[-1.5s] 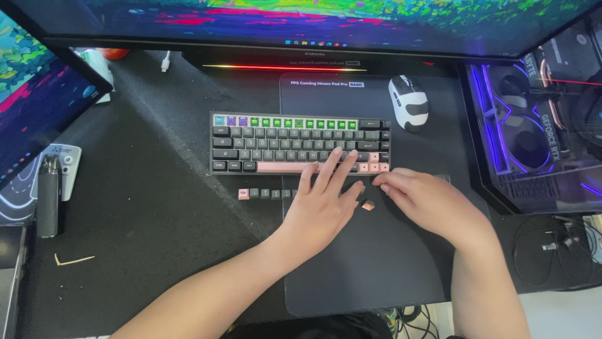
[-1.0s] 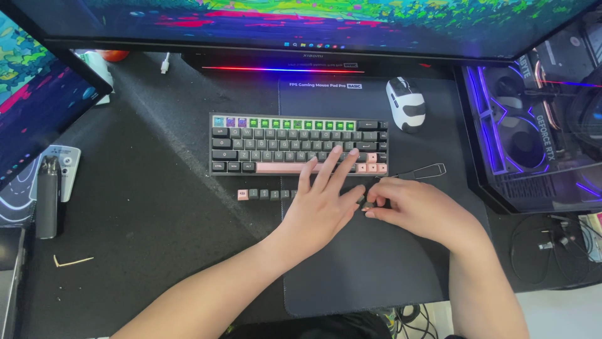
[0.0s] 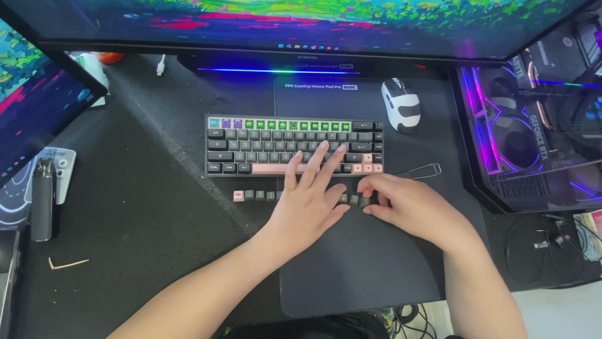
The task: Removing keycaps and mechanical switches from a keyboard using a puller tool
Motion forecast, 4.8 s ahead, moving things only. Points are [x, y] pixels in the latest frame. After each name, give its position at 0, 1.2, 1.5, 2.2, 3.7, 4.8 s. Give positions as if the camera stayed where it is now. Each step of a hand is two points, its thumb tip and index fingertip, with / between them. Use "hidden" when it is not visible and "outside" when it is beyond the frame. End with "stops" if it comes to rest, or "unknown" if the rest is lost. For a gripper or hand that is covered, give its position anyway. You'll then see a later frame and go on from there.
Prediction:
black-handled wire keycap and switch puller: [404, 175] [412, 187] [424, 170] [407, 121] [439, 149] [446, 146]
small black keycap: [379, 125] [379, 125] [379, 125] [379, 125] [375, 150] [368, 197]
left hand: [347, 207]/[339, 189] [362, 201]/[350, 191] [363, 201]/[350, 191] [358, 193]/[349, 173] [375, 185]/[369, 170] [363, 203]/[365, 190]
right hand: [369, 212]/[365, 199] [410, 201]/[417, 196] [424, 195]/[418, 188] [381, 124]/[379, 121] [405, 139]/[394, 140] [422, 134]/[407, 138]

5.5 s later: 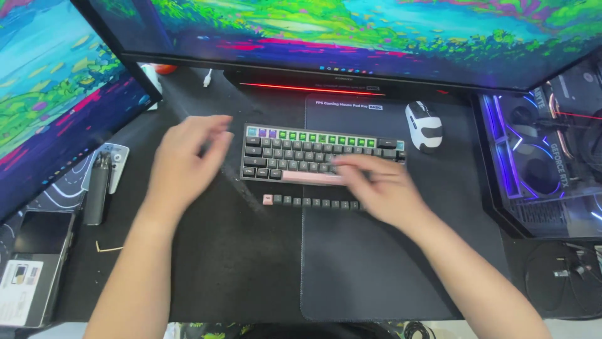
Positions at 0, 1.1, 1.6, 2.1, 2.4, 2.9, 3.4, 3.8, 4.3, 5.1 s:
black-handled wire keycap and switch puller: [365, 175] [256, 109] [294, 125] [338, 189] [352, 185] [356, 185] [349, 186] [350, 177] [295, 132] [283, 116]
black Tab keycap: [253, 141] hidden [260, 145] [289, 193] [279, 200] [262, 209] stops
left hand: [229, 136]/[231, 122] [242, 146]/[244, 132] [256, 155]/[255, 139] [296, 202]/[300, 186] [279, 211]/[282, 201] [260, 225]/[253, 205] [260, 219]/[249, 207] [262, 218]/[246, 214] [255, 187]/[237, 181] [259, 150]/[261, 133]
right hand: [343, 168]/[334, 160] [244, 114]/[248, 138] [262, 133]/[265, 132] [305, 187]/[306, 180] [322, 176]/[314, 175] [325, 176]/[317, 175] [321, 178]/[311, 177] [336, 161]/[313, 167] [264, 135]/[265, 144] [260, 115]/[268, 148]

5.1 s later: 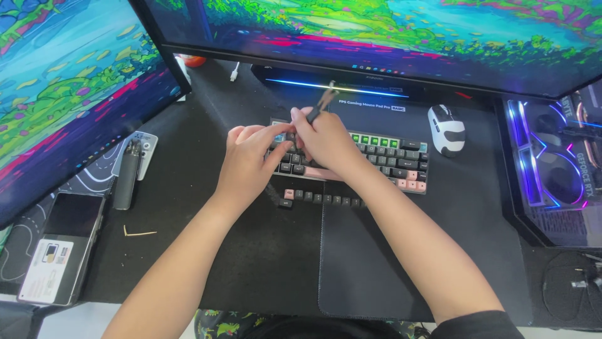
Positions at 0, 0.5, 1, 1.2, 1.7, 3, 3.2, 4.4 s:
black-handled wire keycap and switch puller: [314, 113] [368, 193] [375, 191] [387, 188] [384, 193] [310, 128] [305, 117] [380, 195]
gray keycap: [291, 138] [325, 192] [320, 199] [300, 206] stops
gray keycap: [304, 139] [304, 139] [304, 139] [304, 139] [304, 139] hidden hidden [325, 198]
left hand: [288, 146]/[291, 129] [324, 201]/[331, 183] [317, 205]/[314, 193] [299, 214]/[297, 201] [286, 215]/[277, 197] [273, 156]/[267, 139] [282, 155]/[280, 138] [320, 203]/[321, 192]
right hand: [292, 112]/[297, 144] [341, 178]/[327, 182] [349, 174]/[339, 180] [359, 170]/[347, 177] [355, 176]/[344, 181] [298, 134]/[298, 142] [292, 121]/[302, 142] [354, 179]/[344, 182]

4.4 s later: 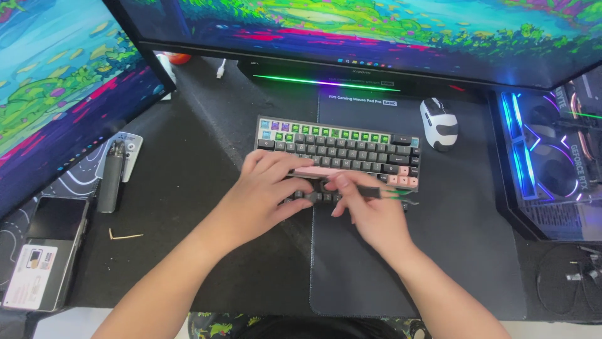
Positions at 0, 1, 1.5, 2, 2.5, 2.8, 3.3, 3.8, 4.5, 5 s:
black-handled wire keycap and switch puller: [368, 192] [380, 184] [340, 143] [307, 112] [349, 167] [367, 194] [372, 198] [369, 189] [369, 187] [382, 189]
gray keycap: [311, 197] [296, 205] [293, 205] [293, 204] [293, 204] hidden hidden hidden hidden hidden
gray keycap: [300, 138] [300, 138] [300, 138] [304, 156] [308, 176] [321, 194] [326, 197] [326, 190] [326, 187] [321, 190]
left hand: [307, 202]/[307, 191] [299, 213]/[304, 200] [299, 211]/[295, 203] [281, 164]/[280, 151] [309, 187]/[310, 163] [321, 199]/[325, 188] [320, 202]/[327, 190] [318, 194]/[323, 187] [322, 192]/[327, 181] [320, 197]/[322, 181]
right hand: [341, 177]/[331, 180] [360, 163]/[340, 170] [317, 133]/[313, 138] [290, 117]/[300, 143] [321, 154]/[316, 183] [340, 182]/[326, 183] [344, 181]/[326, 184] [341, 175]/[332, 176] [334, 180]/[335, 173] [344, 175]/[349, 167]

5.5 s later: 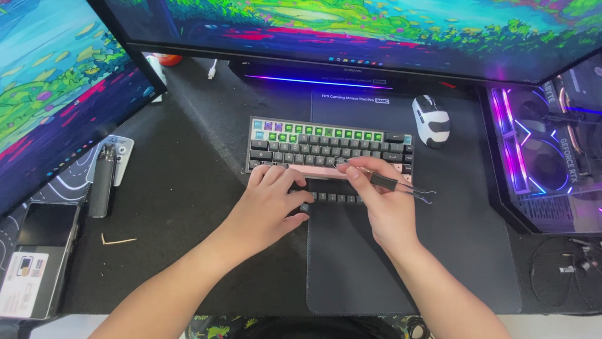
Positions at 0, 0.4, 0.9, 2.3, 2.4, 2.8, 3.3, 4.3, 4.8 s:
black-handled wire keycap and switch puller: [383, 181] [382, 179] [385, 176] [355, 180] [362, 194] [368, 205] [387, 188] [385, 160] [332, 136]
gray keycap: [304, 138] [304, 138] [304, 138] [313, 188] [316, 197] [324, 202] [317, 208] [310, 207] [310, 207]
left hand: [302, 217]/[303, 203] [303, 211]/[300, 204] [297, 208]/[300, 187] [313, 198]/[317, 176] [317, 204]/[321, 185] [322, 209]/[326, 196] [314, 214]/[313, 202] [267, 154]/[261, 137] [258, 150]/[253, 135]
right hand: [349, 169]/[351, 160] [348, 168]/[348, 158] [386, 155]/[352, 152] [325, 169]/[322, 197] [333, 181]/[323, 198] [336, 190]/[327, 189] [361, 169]/[349, 172] [366, 143]/[349, 152] [312, 139]/[310, 143]

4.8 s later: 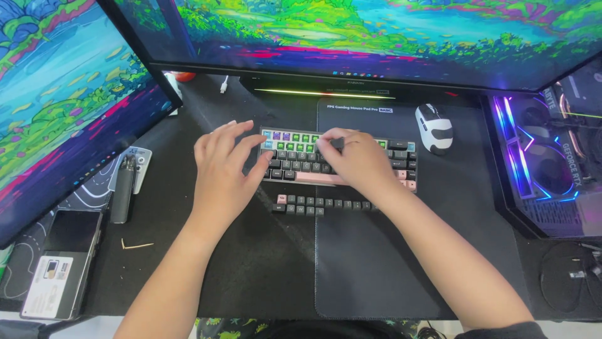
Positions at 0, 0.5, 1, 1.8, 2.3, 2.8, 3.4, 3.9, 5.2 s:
black-handled wire keycap and switch puller: [339, 143] [350, 131] [395, 192] [411, 186] [408, 189] [409, 185] [362, 141] [352, 124] [420, 180]
gray keycap: [321, 150] [321, 154] [349, 192] [339, 216] hidden hidden [328, 211] [328, 211] hidden
gray keycap: [330, 148] [330, 148] [330, 148] [330, 148] [330, 148] [330, 148] [330, 148] [328, 149] [345, 214]
left hand: [270, 157]/[264, 143] [309, 167]/[309, 148] [349, 198]/[354, 180] [338, 224]/[337, 214] [334, 219]/[335, 212] [335, 217]/[333, 208] [318, 178]/[319, 162] [313, 170]/[312, 155] [348, 220]/[346, 209]
right hand: [320, 146]/[318, 150] [324, 129]/[326, 161] [369, 179]/[353, 182] [389, 167]/[369, 171] [385, 169]/[367, 172] [396, 163]/[367, 168] [339, 142]/[335, 144] [330, 121]/[332, 154] [401, 162]/[380, 160]

